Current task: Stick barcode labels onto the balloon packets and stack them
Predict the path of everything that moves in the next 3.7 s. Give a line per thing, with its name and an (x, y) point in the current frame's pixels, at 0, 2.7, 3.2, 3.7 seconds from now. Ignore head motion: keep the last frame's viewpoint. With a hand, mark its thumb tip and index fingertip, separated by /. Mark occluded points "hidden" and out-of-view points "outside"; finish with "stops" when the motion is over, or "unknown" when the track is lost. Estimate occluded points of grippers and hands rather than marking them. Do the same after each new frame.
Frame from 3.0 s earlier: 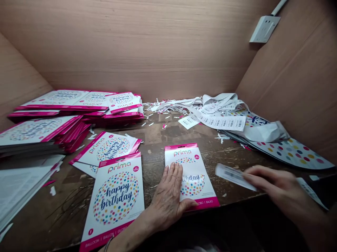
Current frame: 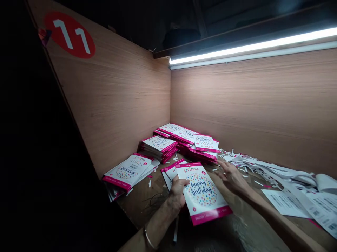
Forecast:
bundle of birthday balloon packets: (201, 192) (198, 181) (221, 194) (249, 207)
left hand: (190, 184)/(187, 172) (188, 179)/(187, 176) (218, 187)/(221, 184) (243, 205)/(241, 192)
right hand: (217, 172)/(215, 162) (186, 140)/(183, 135) (227, 167)/(219, 165) (250, 175)/(249, 155)

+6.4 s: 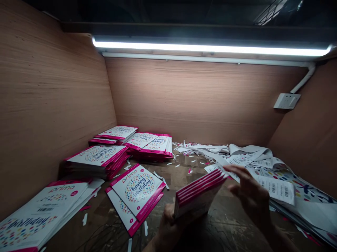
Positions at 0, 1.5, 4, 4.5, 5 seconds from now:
bundle of birthday balloon packets: hidden (180, 197) (183, 210) (212, 219) (224, 238)
white paper strip: hidden (194, 137) hidden (212, 215) (205, 227)
right hand: (228, 177)/(227, 163) (199, 133)/(200, 133) (223, 192)/(212, 202) (231, 221)/(223, 218) (237, 235)/(229, 233)

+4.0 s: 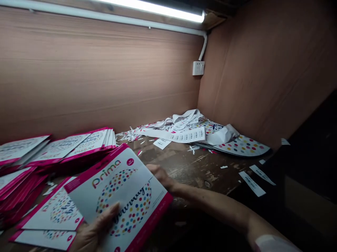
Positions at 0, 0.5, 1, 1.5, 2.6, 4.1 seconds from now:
bundle of birthday balloon packets: (121, 200) (137, 192) (153, 198) (155, 211) (155, 210) (151, 210)
white paper strip: hidden (140, 188) (138, 200) (148, 206) (150, 207) (152, 203)
left hand: (121, 211)/(114, 194) (106, 202)/(105, 187) (119, 206)/(133, 199) (137, 218)/(142, 217) (157, 229)/(145, 209) (159, 242)/(142, 204)
right hand: (148, 164)/(145, 176) (153, 183)/(152, 183) (161, 188)/(159, 190) (163, 199)/(170, 195) (162, 213)/(156, 206) (196, 184)/(201, 188)

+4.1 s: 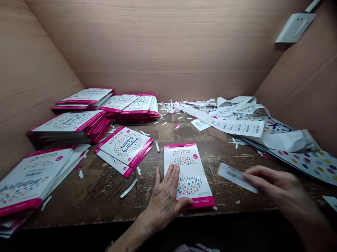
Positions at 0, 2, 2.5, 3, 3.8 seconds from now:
bundle of birthday balloon packets: (187, 176) (36, 241) outside hidden hidden
bundle of birthday balloon packets: (125, 148) (125, 148) (125, 148) (110, 149) (163, 174)
barcode label: (237, 178) (27, 237) hidden hidden hidden
left hand: (190, 202)/(180, 167) outside unknown

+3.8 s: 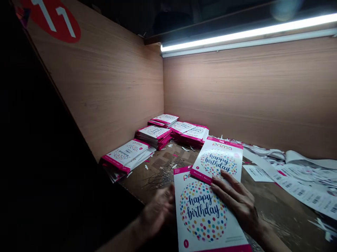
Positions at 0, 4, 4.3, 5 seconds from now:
bundle of birthday balloon packets: (210, 196) (217, 163) (216, 159) (235, 176)
left hand: (171, 179)/(179, 183) (227, 180)/(218, 157) unknown
right hand: (222, 198)/(212, 186) (219, 152)/(216, 156) (223, 155)/(221, 149) (244, 185)/(243, 176)

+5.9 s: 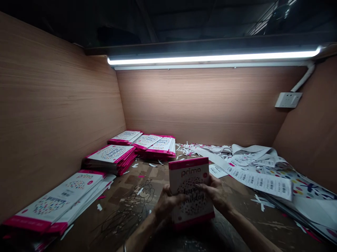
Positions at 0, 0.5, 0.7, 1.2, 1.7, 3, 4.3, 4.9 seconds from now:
white paper strip: hidden hidden hidden (212, 143) (204, 156) (207, 126) (205, 189) (208, 189)
left hand: (189, 198)/(189, 192) (180, 194)/(177, 189) (180, 194)/(179, 191) (180, 194)/(180, 190) (183, 192)/(184, 187) (183, 191)/(182, 187) (185, 193)/(187, 187) (185, 193)/(186, 188)
right hand: (198, 185)/(198, 178) (205, 154)/(205, 154) (209, 151)/(210, 149) (213, 144)/(217, 147) (210, 162)/(211, 161) (209, 131)/(213, 131) (195, 195)/(191, 192) (195, 198)/(195, 200)

